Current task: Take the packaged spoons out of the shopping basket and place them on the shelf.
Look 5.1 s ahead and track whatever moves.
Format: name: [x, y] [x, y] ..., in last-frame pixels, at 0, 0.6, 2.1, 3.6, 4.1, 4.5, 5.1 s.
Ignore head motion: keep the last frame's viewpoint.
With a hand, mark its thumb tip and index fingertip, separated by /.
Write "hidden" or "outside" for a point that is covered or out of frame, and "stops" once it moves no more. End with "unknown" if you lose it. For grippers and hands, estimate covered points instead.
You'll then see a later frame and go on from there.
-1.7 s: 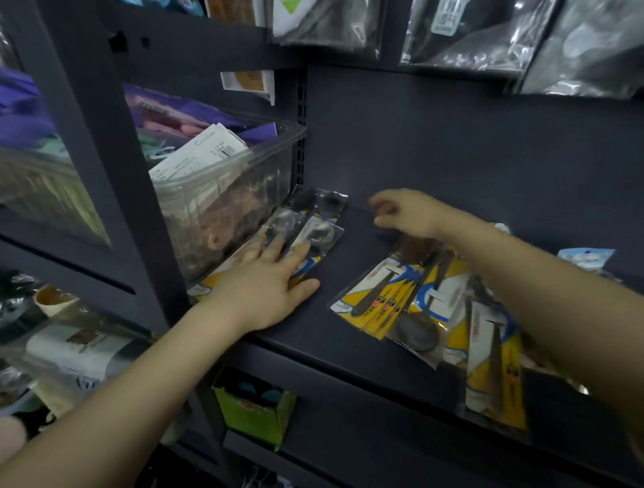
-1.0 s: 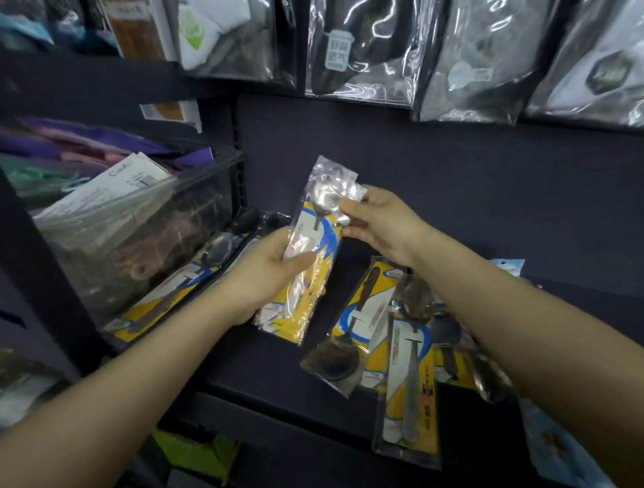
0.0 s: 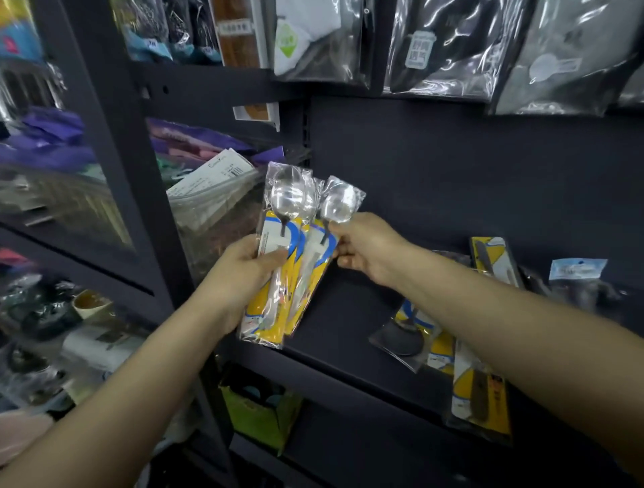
spoon in yellow card pack: [322, 252] [345, 250] [350, 239] stops
spoon in yellow card pack: [295, 257] hidden [297, 292] [374, 261] [371, 254] stops
spoon in yellow card pack: [275, 257] [248, 282] [276, 294] [312, 285] [304, 300] stops
spoon in yellow card pack: [480, 380] [480, 380] [480, 380] [480, 380] [480, 380] [480, 380] [472, 341]
spoon in yellow card pack: [415, 322] [415, 322] [415, 322] [415, 322] [415, 322] [434, 306] [477, 292]
left hand: [285, 248]/[295, 246] [250, 262]/[259, 270] [282, 275]/[300, 278] [332, 304]/[337, 264] [371, 293]/[377, 275] [450, 344]/[423, 284] [443, 291]/[426, 287]
right hand: [327, 227]/[327, 232] [360, 226]/[365, 232] [322, 226]/[319, 231] [394, 238]/[397, 236] [444, 310]/[397, 295] [458, 294]/[437, 270] [539, 286]/[535, 283]

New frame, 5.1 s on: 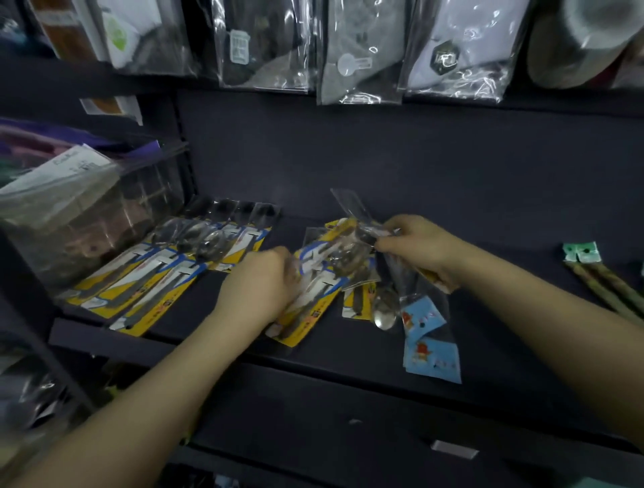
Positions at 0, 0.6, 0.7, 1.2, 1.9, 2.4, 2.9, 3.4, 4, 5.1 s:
spoon in yellow card pack: [392, 241] [385, 260] [379, 271] [368, 282] [300, 266] [221, 290] [199, 300] stops
spoon in yellow card pack: [312, 297] [300, 308] [310, 326] [315, 320] [215, 307] [157, 328] [238, 291] [266, 284] [295, 263] [244, 270]
spoon in yellow card pack: [322, 257] hidden hidden hidden [189, 313] [130, 340] [225, 315] [298, 296] [320, 283] [286, 245]
left hand: [295, 260]/[286, 259] [314, 234]/[311, 240] [331, 260]/[322, 271] [349, 270]/[329, 273] [220, 225]/[219, 228] [134, 273]/[153, 261] [223, 221]/[243, 216] [149, 340]/[194, 278] [265, 241]/[277, 244] [228, 251]/[246, 231]
right hand: [370, 245]/[374, 245] [377, 243]/[384, 250] [373, 255]/[376, 255] [355, 269]/[365, 262] [285, 248]/[322, 201] [210, 271]/[241, 270] [217, 253]/[213, 242] [257, 255]/[256, 254] [294, 224]/[287, 226] [256, 203]/[255, 213]

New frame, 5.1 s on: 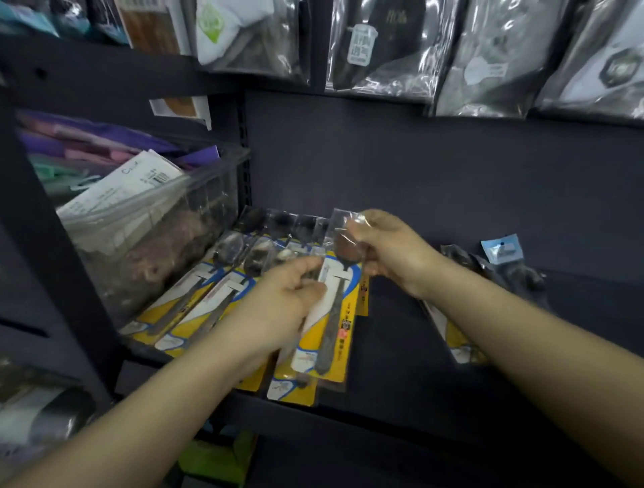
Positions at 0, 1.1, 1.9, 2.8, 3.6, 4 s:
spoon in yellow card pack: [332, 302] [350, 312] [343, 346] stops
spoon in yellow card pack: hidden [447, 300] [579, 292] [640, 299] [415, 275] [403, 284]
spoon in yellow card pack: hidden hidden [503, 272] [527, 259] [311, 274] [331, 281]
spoon in yellow card pack: hidden hidden hidden [574, 297] [337, 245] [353, 242]
left hand: [325, 283]/[342, 259] [391, 377]/[392, 326] [515, 265]/[490, 249] [521, 288]/[539, 303] [325, 281]/[338, 268] [330, 285]/[345, 268]
right hand: [346, 224]/[347, 237] [415, 307]/[450, 284] [542, 281]/[533, 280] [594, 275]/[593, 281] [419, 269]/[422, 264] [387, 227]/[390, 242]

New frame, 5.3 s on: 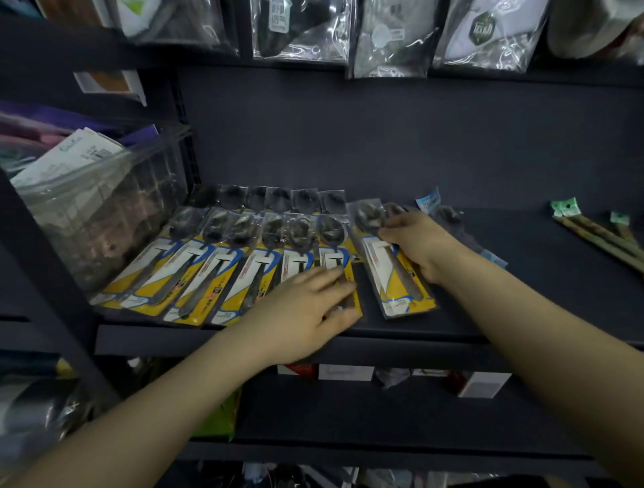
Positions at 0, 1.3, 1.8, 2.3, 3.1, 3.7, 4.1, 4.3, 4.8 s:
spoon in yellow card pack: [254, 277] [254, 277] [254, 277] [254, 277] [254, 277] [256, 266] [258, 259] [256, 261] [268, 262]
spoon in yellow card pack: [336, 264] [333, 309] [333, 309] [339, 242] [327, 280] [334, 277] [342, 263] stops
spoon in yellow card pack: [404, 267] [411, 239] [374, 237] [368, 209] stops
spoon in yellow card pack: [383, 264] [347, 242] [348, 236] [404, 268] [375, 271] [372, 256] [372, 256] [372, 256] [375, 275]
left hand: [361, 310]/[361, 269] [345, 238]/[360, 245] [345, 230]/[353, 228] [389, 258]/[374, 238] [355, 269]/[353, 234] [304, 281]/[296, 243] [253, 329]/[277, 265] [243, 328]/[279, 277] [285, 319]/[287, 259]
right hand: [376, 231]/[376, 231] [410, 213]/[406, 214] [369, 193]/[378, 193] [386, 231]/[390, 229] [361, 264]/[367, 251] [316, 264]/[309, 237] [285, 296]/[287, 252] [285, 293]/[289, 251] [338, 243]/[359, 224]

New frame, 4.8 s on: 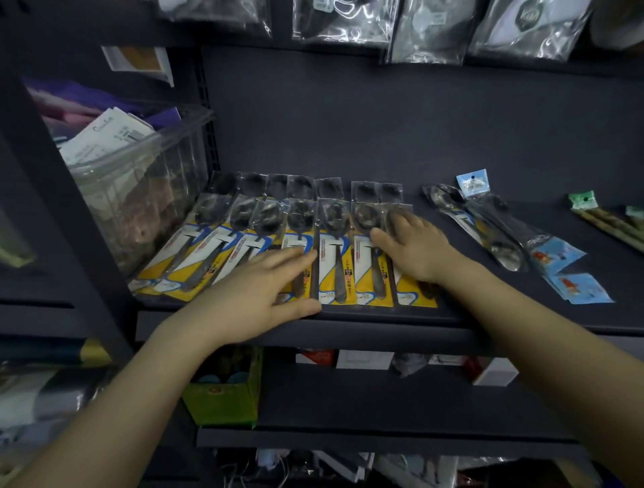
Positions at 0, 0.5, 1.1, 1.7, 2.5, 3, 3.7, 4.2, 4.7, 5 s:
spoon in yellow card pack: [459, 216] [459, 216] [459, 216] [459, 216] [459, 216] [483, 233] [460, 259] [460, 246] [413, 246] [446, 225]
long spoon in clear sleeve with blue tag: [518, 229] [518, 229] [518, 229] [518, 229] [512, 234] [534, 235] [540, 230] stops
left hand: [331, 306]/[323, 247] [231, 278]/[233, 260] [244, 275]/[219, 236] [330, 301]/[318, 260] [492, 238]/[472, 214] [517, 251]/[496, 226] [485, 266]/[468, 252] [493, 254]/[477, 267] [425, 236]/[426, 265] [399, 228]/[401, 214]
right hand: [369, 232]/[385, 214] [242, 298]/[229, 260] [258, 297]/[242, 254] [409, 296]/[383, 246] [476, 236]/[496, 226] [532, 240]/[534, 213] [465, 237]/[463, 215] [461, 206]/[454, 197] [404, 208]/[401, 209] [442, 188]/[447, 191]

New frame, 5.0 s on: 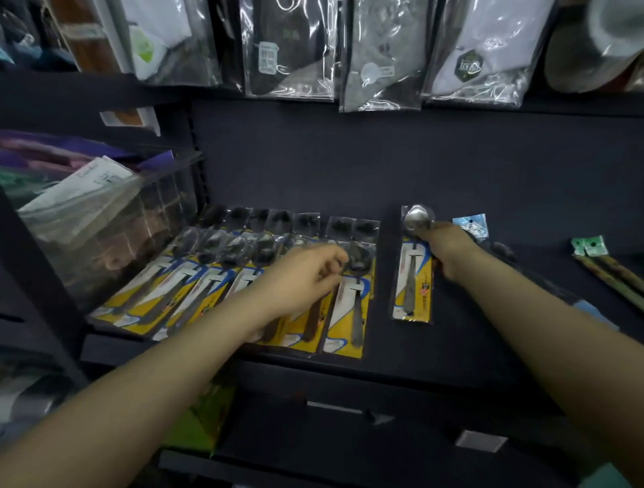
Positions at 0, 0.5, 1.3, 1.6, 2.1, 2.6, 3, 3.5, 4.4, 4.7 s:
spoon in yellow card pack: [415, 267] [399, 261] [388, 263] [395, 259] [371, 234] [378, 233] [377, 228] [377, 261] [375, 246] [375, 246]
left hand: [341, 270]/[349, 255] [327, 228]/[331, 210] [346, 247]/[352, 234] [366, 251]/[370, 250] [367, 241]/[373, 245] [360, 252]/[362, 230] [342, 344]/[369, 299] [346, 367]/[371, 297] [309, 333]/[318, 264] [288, 346]/[290, 284]
right hand: [409, 229]/[411, 233] [399, 238]/[401, 233] [392, 232]/[388, 231] [396, 230]/[396, 228] [379, 232]/[376, 231] [386, 230]/[398, 228] [368, 249]/[363, 238] [372, 235]/[367, 243] [329, 306]/[334, 259] [324, 327]/[328, 274]

